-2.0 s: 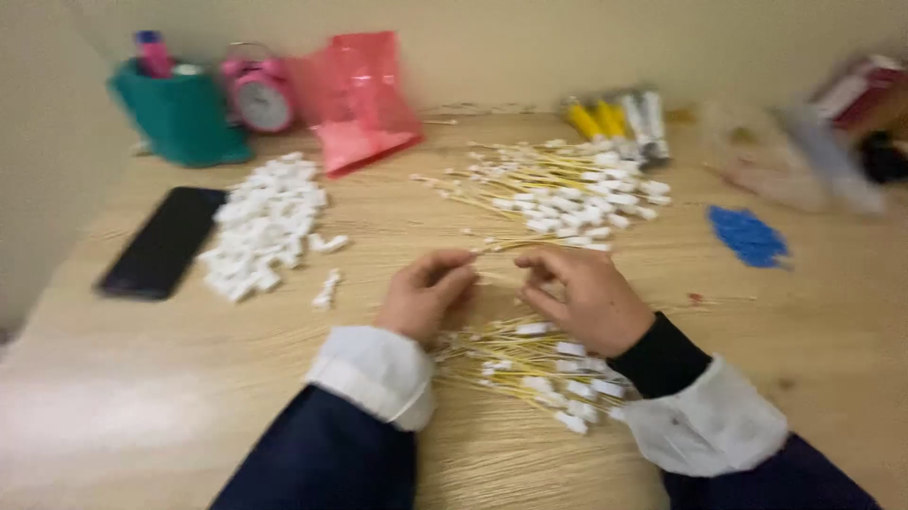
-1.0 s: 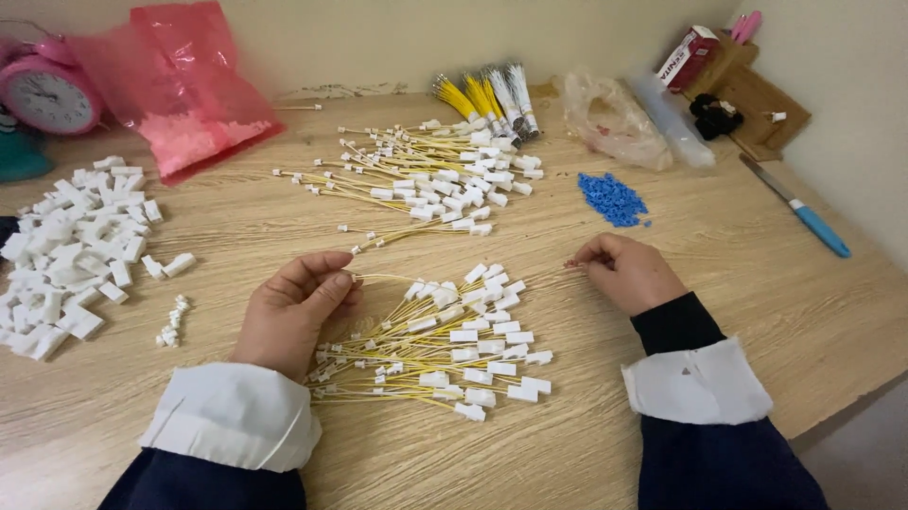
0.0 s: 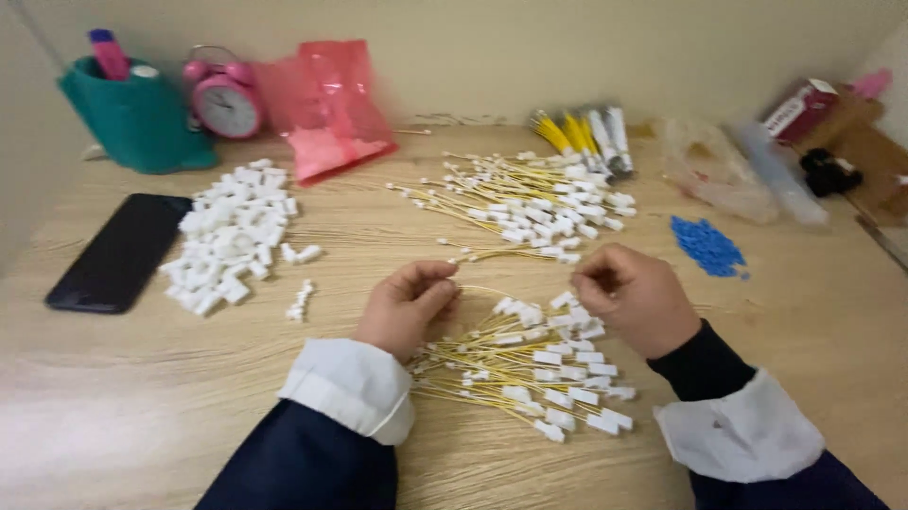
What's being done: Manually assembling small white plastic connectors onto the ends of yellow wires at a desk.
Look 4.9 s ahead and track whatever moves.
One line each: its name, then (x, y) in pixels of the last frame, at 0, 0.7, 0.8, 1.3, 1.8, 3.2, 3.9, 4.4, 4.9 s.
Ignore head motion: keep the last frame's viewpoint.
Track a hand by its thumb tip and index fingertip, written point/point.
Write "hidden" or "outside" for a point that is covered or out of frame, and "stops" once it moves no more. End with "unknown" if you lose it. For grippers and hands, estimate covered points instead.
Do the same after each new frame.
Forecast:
yellow wire with white connectors: (491, 292) (454, 278) (454, 280) (455, 285) (456, 285) (481, 279) (486, 279) (496, 284) hidden
left hand: (451, 288)/(452, 274) (453, 284)/(444, 264) (455, 285)/(447, 264) (450, 283)/(442, 260) (451, 284)/(442, 260) (441, 279)/(433, 253) (455, 293)/(458, 268) (448, 299)/(453, 262) (446, 298)/(447, 255)
right hand: (576, 278)/(582, 276) (461, 278)/(449, 262) (458, 278)/(447, 263) (459, 284)/(453, 279) (467, 282)/(456, 280) (507, 314)/(499, 310) (493, 314)/(498, 308) (510, 252)/(506, 248) (510, 254)/(510, 253)

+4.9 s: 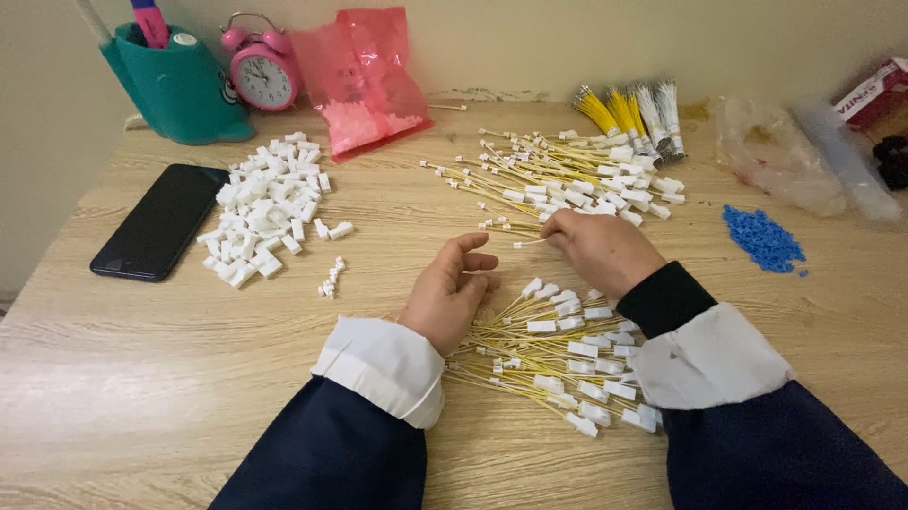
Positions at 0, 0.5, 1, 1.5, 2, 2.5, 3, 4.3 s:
yellow wire with white connectors: hidden (522, 269) (515, 279) (521, 279) (522, 280) (521, 281) (522, 282) (497, 267)
left hand: (481, 282)/(484, 238) (504, 276)/(506, 264) (499, 278)/(495, 267) (478, 269)/(477, 253) (477, 267)/(477, 256) (480, 269)/(478, 257) (481, 270)/(480, 259) (478, 260)/(471, 243)
right hand: (552, 240)/(551, 238) (537, 272)/(535, 269) (530, 275)/(529, 274) (752, 310)/(732, 300) (733, 312)/(717, 300) (722, 322)/(708, 315) (702, 316)/(700, 317) (510, 281)/(507, 258)

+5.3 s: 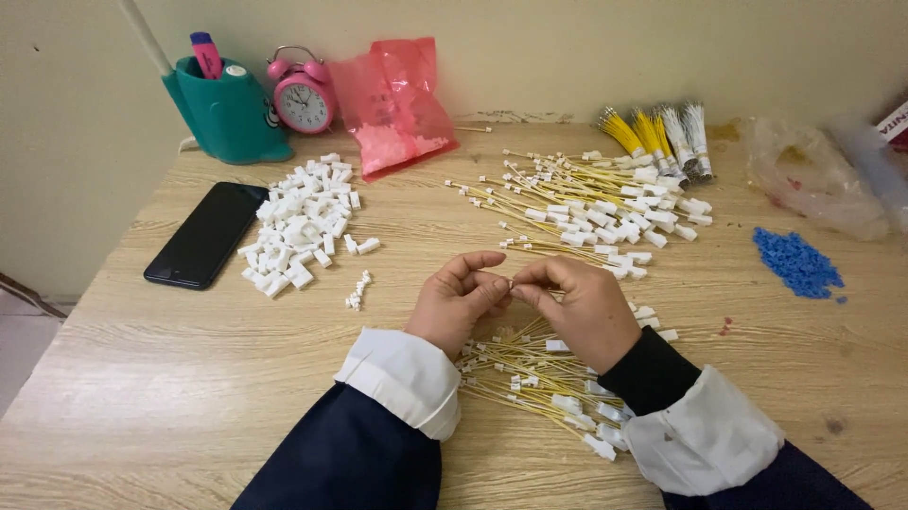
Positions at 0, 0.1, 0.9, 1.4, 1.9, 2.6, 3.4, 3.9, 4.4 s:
yellow wire with white connectors: (511, 285) (511, 284) (514, 288) (511, 279) (519, 274) (530, 267) stops
yellow wire with white connectors: hidden hidden hidden hidden hidden (570, 287) (568, 278) (568, 278) (543, 288)
left hand: (506, 282)/(500, 260) (506, 283)/(500, 261) (508, 283)/(502, 256) (506, 278)/(504, 253) (484, 273)/(481, 247) (528, 309)/(537, 297) (499, 282)/(510, 277) (499, 284)/(506, 270) (492, 284)/(493, 271)
right hand: (520, 286)/(515, 280) (517, 288)/(513, 283) (527, 287)/(518, 282) (524, 280)/(509, 274) (546, 315)/(541, 309) (603, 288)/(590, 278) (636, 276)/(628, 275) (633, 290)/(635, 281) (682, 278)/(686, 245)

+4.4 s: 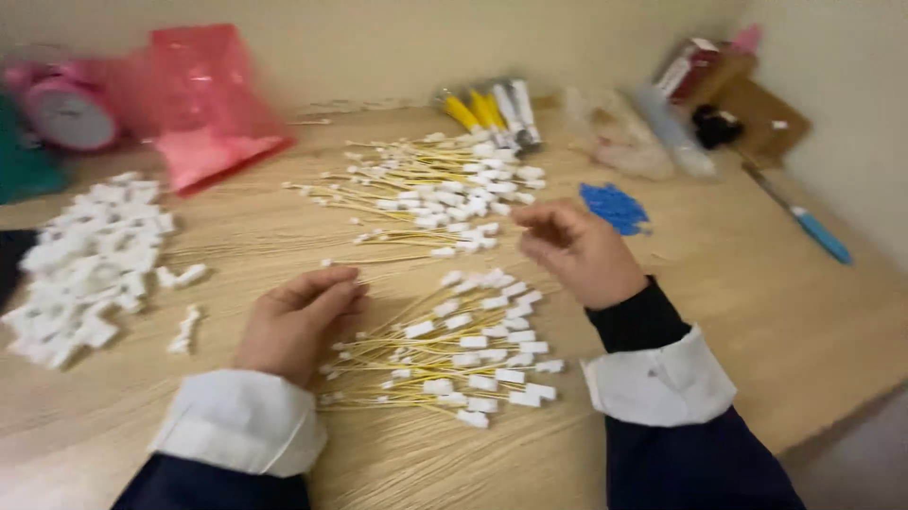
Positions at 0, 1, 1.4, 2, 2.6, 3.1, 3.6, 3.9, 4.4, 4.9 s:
yellow wire with white connectors: (404, 278) (411, 283) (415, 278) (389, 275) (382, 281) stops
left hand: (350, 287)/(351, 272) (358, 291)/(359, 276) (367, 287)/(367, 275) (368, 287)/(369, 273) (369, 285)/(367, 268) (371, 292)/(367, 267) (372, 291)/(364, 264) (367, 288)/(359, 261) (363, 288)/(353, 257) (373, 291)/(364, 260)
right hand: (521, 241)/(519, 211) (565, 274)/(568, 278) (483, 274)/(476, 260) (394, 283)/(388, 271) (384, 284)/(380, 274) (371, 282)/(364, 279) (372, 285)/(367, 282) (369, 284)/(359, 285) (375, 287)/(363, 283) (379, 290)/(369, 282)

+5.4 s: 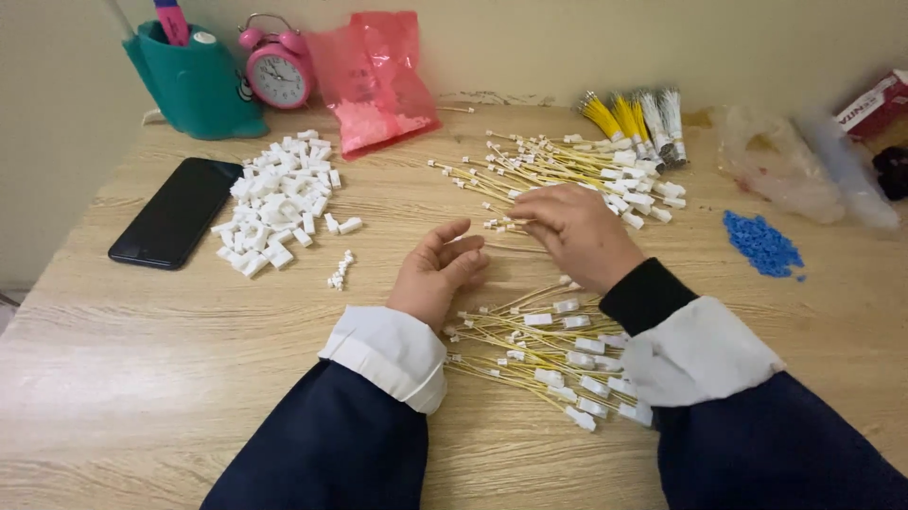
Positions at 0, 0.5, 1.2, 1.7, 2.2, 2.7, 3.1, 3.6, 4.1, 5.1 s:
yellow wire with white connectors: hidden (519, 299) (548, 269) (538, 272) (538, 280) (538, 278) (540, 265) (503, 255) (489, 247) (490, 259)
left hand: (478, 258)/(466, 225) (484, 264)/(480, 237) (494, 260)/(496, 249) (486, 263)/(481, 260) (483, 257)/(479, 257) (485, 262)/(482, 261) (491, 262)/(486, 255) (479, 255)/(483, 247) (479, 255)/(475, 244) (484, 259)/(476, 240)
right hand: (523, 221)/(509, 213) (548, 296)/(554, 292) (598, 278)/(595, 273) (674, 241)/(662, 232) (716, 308)/(701, 303) (699, 301)/(695, 300) (685, 294)/(693, 287) (522, 256)/(517, 249) (506, 253)/(496, 252) (498, 259)/(479, 228)

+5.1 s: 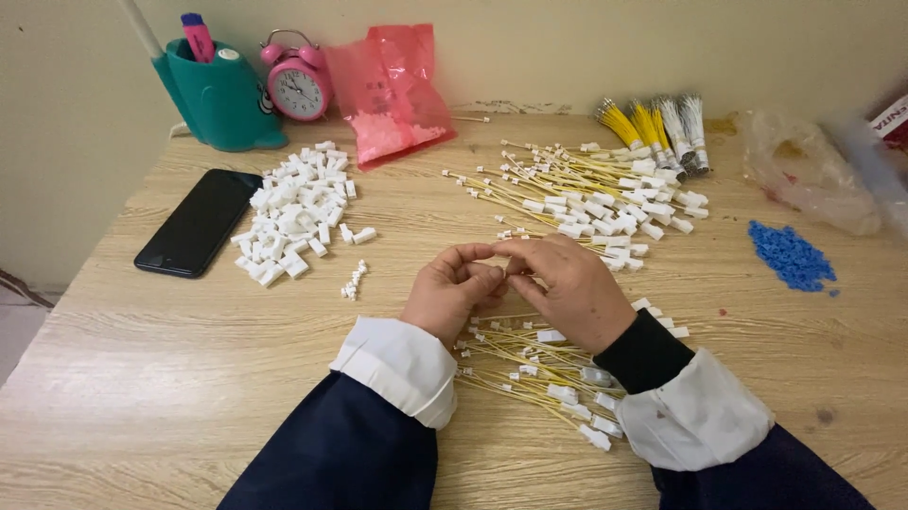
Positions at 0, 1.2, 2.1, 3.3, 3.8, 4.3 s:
left hand: (498, 273)/(491, 254) (495, 270)/(488, 246) (500, 271)/(486, 243) (495, 274)/(482, 245) (495, 272)/(478, 244) (490, 272)/(472, 248)
right hand: (512, 275)/(493, 244) (514, 274)/(494, 243) (523, 272)/(495, 238) (510, 277)/(496, 266) stops

